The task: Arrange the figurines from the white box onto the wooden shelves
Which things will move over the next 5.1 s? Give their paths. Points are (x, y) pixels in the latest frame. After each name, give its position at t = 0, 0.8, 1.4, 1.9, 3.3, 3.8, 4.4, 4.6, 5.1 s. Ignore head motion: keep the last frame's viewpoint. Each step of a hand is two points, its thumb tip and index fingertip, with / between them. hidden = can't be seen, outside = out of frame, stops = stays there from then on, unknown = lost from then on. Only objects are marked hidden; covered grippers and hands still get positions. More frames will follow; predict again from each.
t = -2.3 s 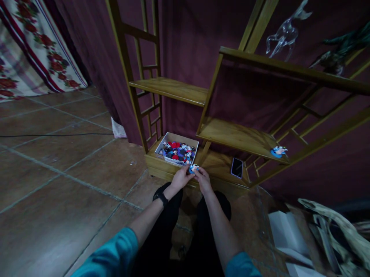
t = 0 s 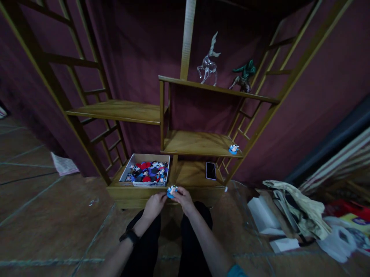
left hand: (168, 196)/(169, 197) (174, 194)/(174, 188) (171, 194)/(171, 188) (170, 195)/(171, 189) (171, 193)/(170, 189) (171, 194)/(169, 189) (169, 193)/(169, 185) (169, 192)/(170, 187) (169, 192)/(169, 188)

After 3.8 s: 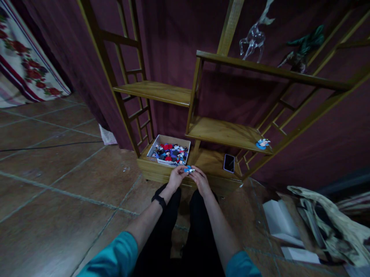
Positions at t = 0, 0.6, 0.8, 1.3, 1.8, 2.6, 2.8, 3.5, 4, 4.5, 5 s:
small white figurine with blue base: (188, 170) (189, 171) (189, 171) (188, 171) (188, 170) (189, 171) (189, 171) (191, 171) (191, 172) (203, 150) (199, 128)
right hand: (195, 172)/(193, 167) (194, 173)/(192, 168) (194, 173)/(192, 169) (194, 173)/(192, 168) (193, 172)/(191, 169) (192, 172)/(191, 170) (193, 172)/(191, 169) (192, 173)/(191, 170) (191, 174)/(191, 171) (203, 152)/(203, 148) (198, 129)/(199, 127)

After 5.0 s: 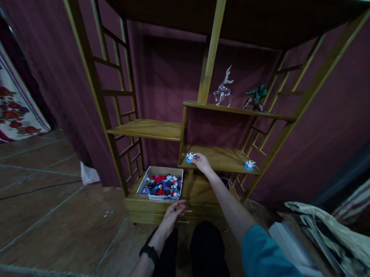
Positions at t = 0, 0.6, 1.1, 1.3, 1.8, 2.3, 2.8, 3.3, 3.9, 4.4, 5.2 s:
left hand: (185, 206)/(186, 201) (184, 206)/(186, 202) (184, 206)/(185, 201) (184, 207)/(185, 201) (184, 206)/(185, 201) (184, 206)/(185, 202) (184, 206)/(185, 202) (183, 206)/(184, 202) (167, 199)/(166, 197) (156, 179)/(155, 178) (159, 186)/(160, 188)
right hand: (190, 159)/(191, 157) (190, 161)/(190, 158) (189, 160)/(190, 158) (189, 160)/(190, 157) (189, 163)/(189, 158) (190, 163)/(190, 158) (190, 163)/(190, 156) (191, 163)/(193, 153) (187, 200)/(181, 198) (177, 193)/(172, 193) (176, 191)/(172, 189)

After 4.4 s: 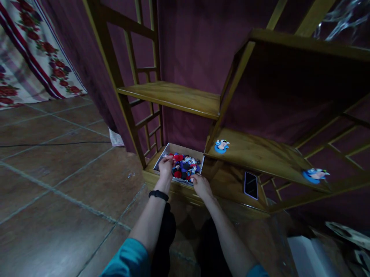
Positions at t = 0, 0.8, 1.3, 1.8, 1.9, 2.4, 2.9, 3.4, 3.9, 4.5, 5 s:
small white figurine with blue base: hidden hidden hidden hidden hidden hidden (191, 168) (191, 170) (193, 180) (194, 183) (194, 184)
left hand: (174, 160)/(173, 158) (176, 166)/(177, 169) (184, 167)/(185, 167) (189, 170)/(188, 171) (189, 170)/(188, 172) (190, 171)/(190, 171) (187, 166)/(186, 165) (186, 168)/(186, 166) (187, 181)/(186, 178) (190, 186)/(188, 185) (190, 186)/(188, 186)
right hand: (195, 181)/(190, 179) (194, 177)/(190, 173) (192, 178)/(190, 175) (196, 174)/(192, 171) (196, 173)/(192, 169) (195, 171)/(193, 167) (193, 167)/(195, 165) (195, 173)/(196, 168) (198, 183)/(199, 175) (195, 184)/(196, 177) (194, 186)/(195, 177)

